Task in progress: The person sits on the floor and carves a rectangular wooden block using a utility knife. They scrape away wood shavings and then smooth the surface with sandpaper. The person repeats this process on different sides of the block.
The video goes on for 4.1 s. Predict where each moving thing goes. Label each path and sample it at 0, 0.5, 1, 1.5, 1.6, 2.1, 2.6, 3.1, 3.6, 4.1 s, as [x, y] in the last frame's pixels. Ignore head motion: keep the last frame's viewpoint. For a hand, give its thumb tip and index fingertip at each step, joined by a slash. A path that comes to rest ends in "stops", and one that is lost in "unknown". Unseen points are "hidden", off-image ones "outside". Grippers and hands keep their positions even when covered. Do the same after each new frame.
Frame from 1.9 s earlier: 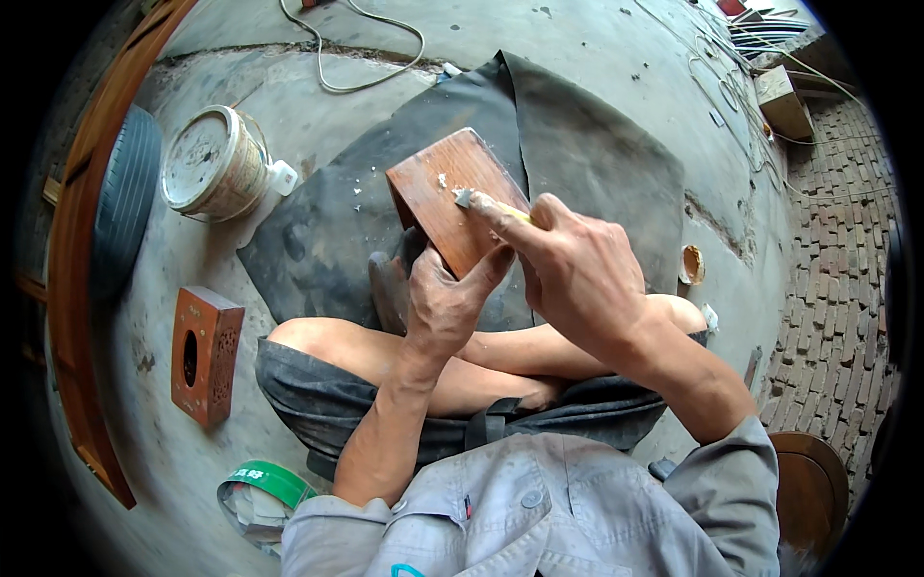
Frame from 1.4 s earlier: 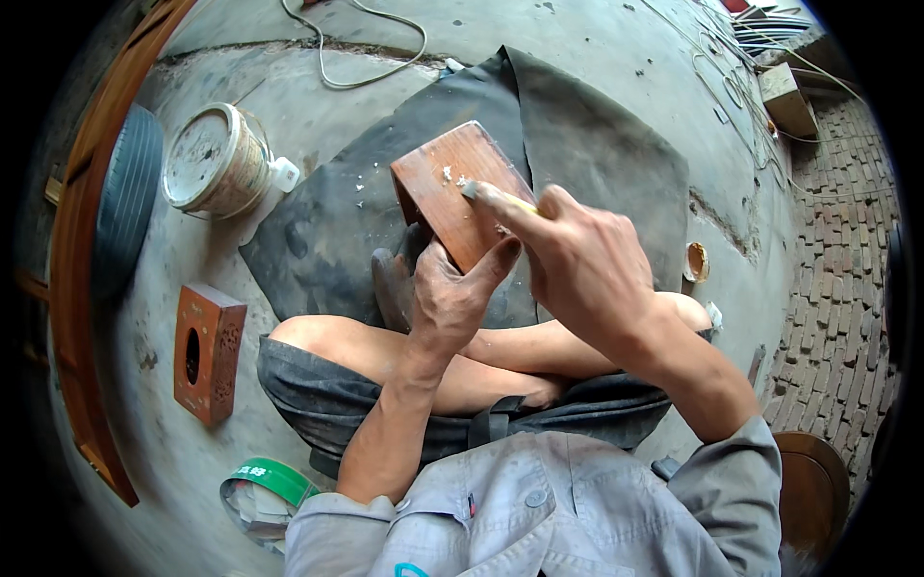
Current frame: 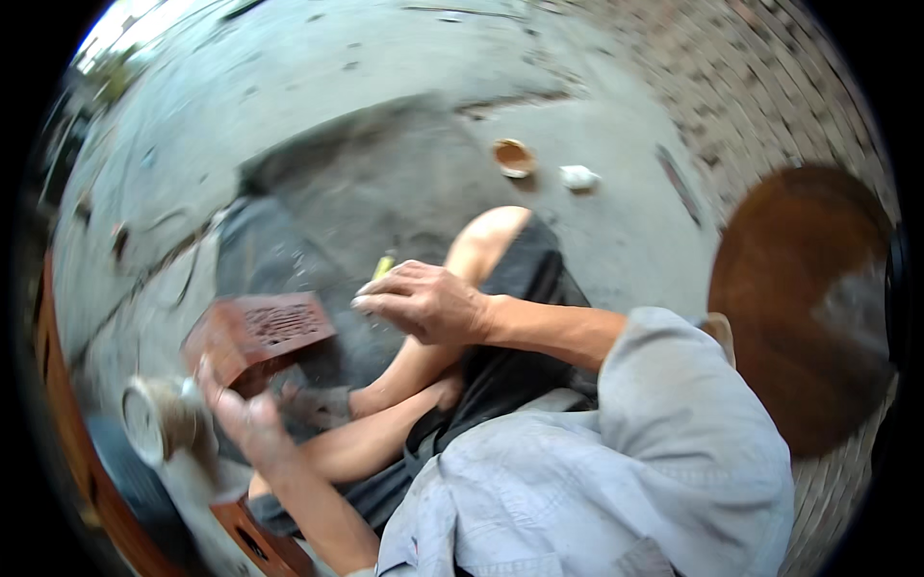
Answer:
carved wooden tissue box: [260, 339] [247, 320] [242, 318] [241, 317] [250, 316] [246, 337] [245, 319] stops
left hand: [209, 358]/[217, 336] [197, 339]/[192, 322] [183, 321]/[187, 299] [189, 329]/[196, 310] [193, 323]/[202, 304] [222, 335]/[226, 318] [256, 489]/[242, 467] outside outside outside
right hand: [389, 311]/[363, 304] [639, 201]/[633, 187] [713, 347]/[706, 347] [712, 332]/[704, 334] [707, 350]/[701, 352] [707, 329]/[704, 324] [515, 228]/[489, 215] [425, 233]/[406, 229] [437, 220]/[420, 216] [432, 221]/[415, 218]

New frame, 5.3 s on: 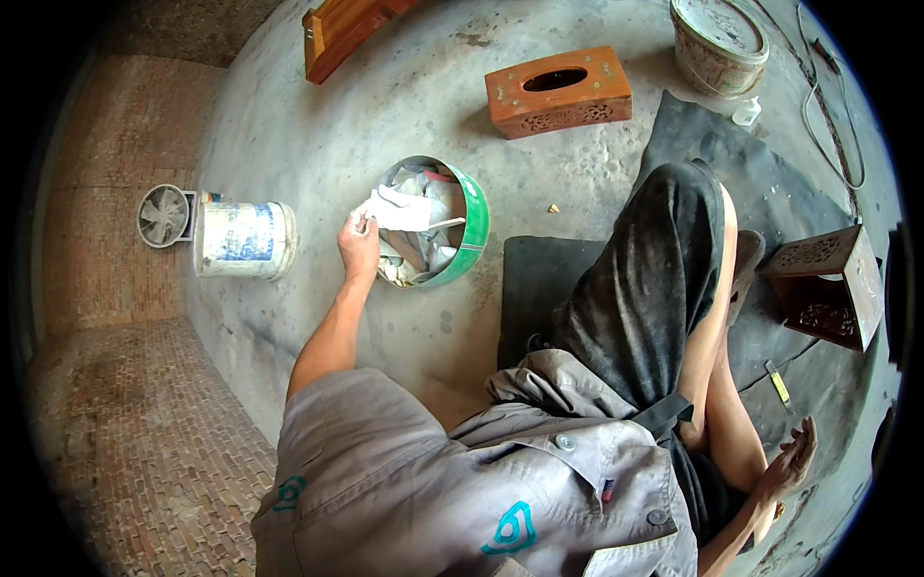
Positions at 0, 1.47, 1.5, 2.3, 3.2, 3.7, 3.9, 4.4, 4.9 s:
carved wooden tissue box: [824, 286] [824, 286] [824, 286] [824, 286] [841, 303] [841, 324] stops
sheet of sandpaper: [400, 211] [418, 220] [415, 218] [784, 296] [832, 350] [809, 340] [823, 340] [819, 346] [817, 330]
left hand: [374, 219]/[368, 202] [406, 210]/[404, 216] [400, 208]/[399, 214] [764, 277]/[769, 282] [815, 347]/[838, 253] [809, 358]/[834, 281] stops
right hand: [801, 439]/[810, 420] [801, 437]/[811, 417] [801, 436]/[811, 417] [807, 361]/[776, 301] [821, 379]/[857, 337] [801, 363]/[840, 328] [820, 358]/[856, 329] [819, 369]/[854, 341] [810, 357]/[843, 323]

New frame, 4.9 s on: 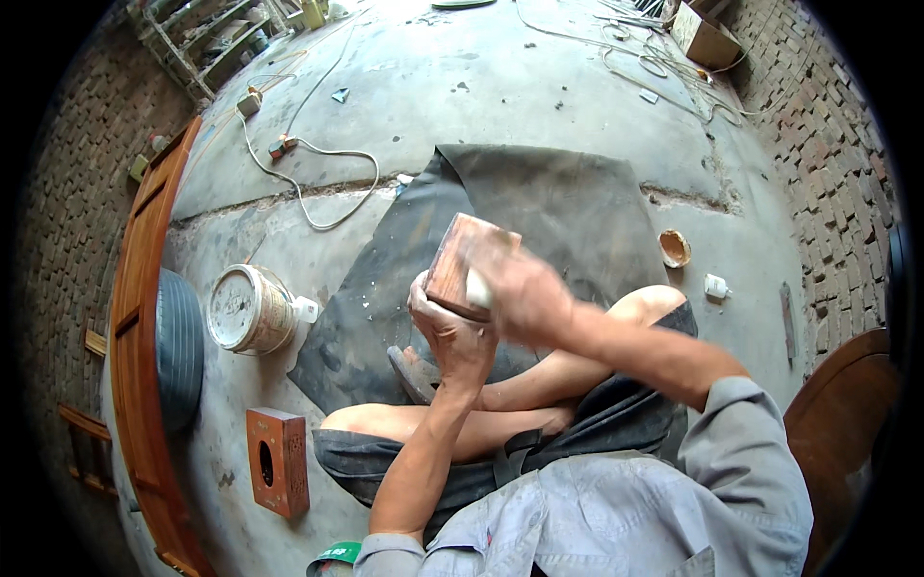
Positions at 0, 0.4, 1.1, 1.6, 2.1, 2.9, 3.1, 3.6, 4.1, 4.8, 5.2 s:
carved wooden tissue box: [469, 267] [475, 261] [463, 260] [466, 261] [465, 260] [468, 263] [469, 262] [473, 263] [477, 264] [476, 279] [506, 266]
sheet of sandpaper: [484, 274] [468, 283] [449, 319] [474, 306] [494, 311] [473, 320] [462, 300] [451, 296] [456, 270] [497, 231] [477, 291]
left hand: [501, 302]/[421, 275] [508, 301]/[429, 274] [477, 299]/[408, 280] [502, 297]/[417, 269] [497, 292]/[415, 267] [491, 298]/[414, 274] [496, 299]/[415, 277] [499, 309]/[424, 279] [507, 308]/[425, 278] [506, 309]/[428, 265] [506, 321]/[442, 273]
right hand: [493, 303]/[468, 254] [469, 301]/[452, 249] [454, 335]/[424, 295] [484, 329]/[450, 286] [507, 323]/[473, 283] [474, 349]/[449, 298] [473, 322]/[448, 264] [451, 310]/[441, 260] [453, 307]/[437, 261] [494, 255]/[474, 212] [478, 322]/[450, 276]

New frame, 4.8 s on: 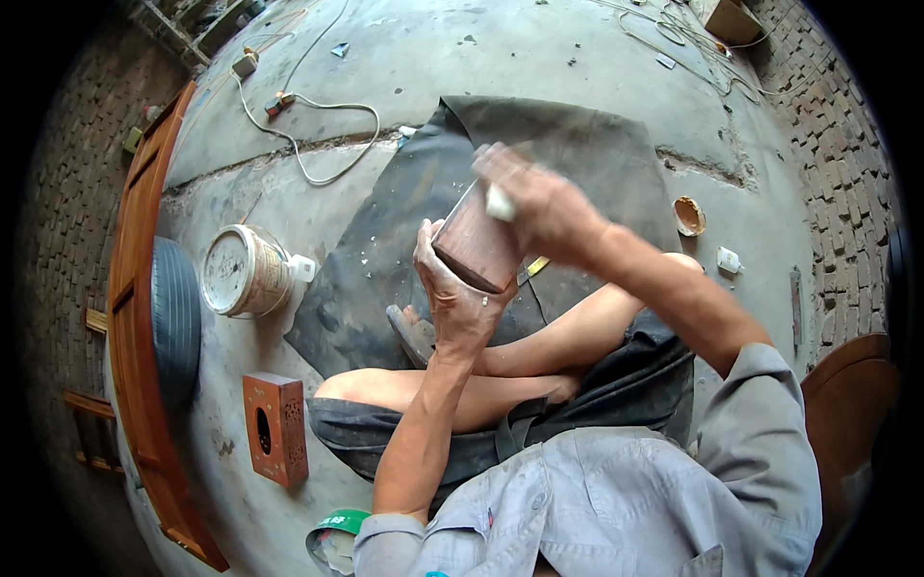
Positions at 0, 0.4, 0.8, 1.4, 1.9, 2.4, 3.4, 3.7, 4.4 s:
carved wooden tissue box: [481, 238] [513, 225] [481, 284] [461, 281] [458, 291] [441, 281] [470, 238] [474, 237] [479, 238]
sheet of sandpaper: [504, 188] [481, 251] [549, 334] [457, 340] [473, 201] [503, 278] [534, 297] [508, 317] [498, 321]
left hand: [512, 271]/[428, 222] [512, 284]/[443, 231] [438, 343]/[428, 315] [390, 329]/[419, 321] [373, 333]/[395, 320] [363, 316]/[386, 304] [445, 297]/[460, 293] [449, 203]/[406, 184] [452, 202]/[419, 179]
right hand: [501, 213]/[479, 167] [482, 284]/[452, 235] [543, 354]/[521, 297] [472, 373]/[426, 325] [474, 213]/[470, 211] [486, 303]/[477, 268] [527, 314]/[514, 274] [517, 329]/[498, 291] [501, 329]/[494, 288]

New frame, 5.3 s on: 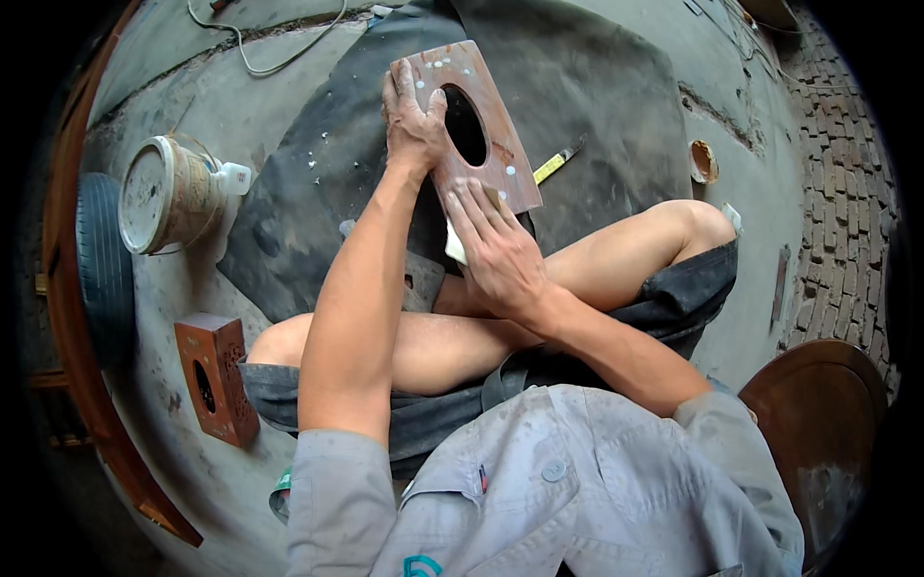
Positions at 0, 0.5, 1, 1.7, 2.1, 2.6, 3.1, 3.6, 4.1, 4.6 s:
sheet of sandpaper: [465, 231] [469, 237] [475, 246] [449, 214] [485, 252] [498, 195] [500, 216] [496, 204] [474, 95] [480, 97]
left hand: [441, 92]/[399, 61] [443, 91]/[401, 63] [427, 85]/[401, 58] [424, 99]/[407, 70] [425, 97]/[408, 70] [436, 96]/[418, 72] [432, 97]/[407, 73] [438, 98]/[416, 73] [437, 95]/[399, 90] [429, 97]/[397, 94]
right hand: [469, 253]/[456, 196] [475, 254]/[459, 200] [479, 258]/[464, 209] [457, 227]/[443, 176] [488, 266]/[476, 213] [502, 210]/[499, 161] [506, 228]/[503, 177] [501, 216]/[499, 168] [482, 120]/[477, 75] [472, 108]/[472, 72]

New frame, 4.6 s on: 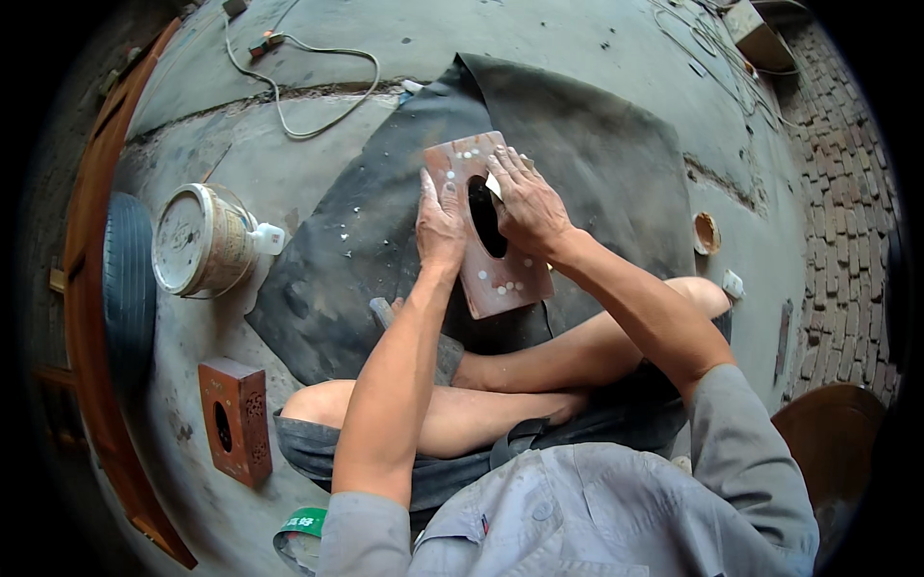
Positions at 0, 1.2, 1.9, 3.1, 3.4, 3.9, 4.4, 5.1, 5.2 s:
sheet of sandpaper: [500, 182] [469, 210] [477, 207] [451, 168] [431, 168] [481, 109] [482, 105] [536, 341] [581, 306]
left hand: [453, 181]/[423, 173] [438, 187]/[430, 177] [436, 187]/[433, 181] [442, 186]/[437, 174] [456, 196]/[443, 181] [435, 187]/[432, 185] [439, 189]/[435, 184] [467, 198]/[405, 176] [472, 203]/[414, 176]
right hand: [492, 193]/[493, 156] [476, 218]/[450, 185] [479, 211]/[451, 178] [455, 192]/[436, 157] [441, 188]/[422, 155] [477, 127]/[480, 92] [475, 113]/[479, 73] [553, 360]/[536, 344] [593, 312]/[598, 302]

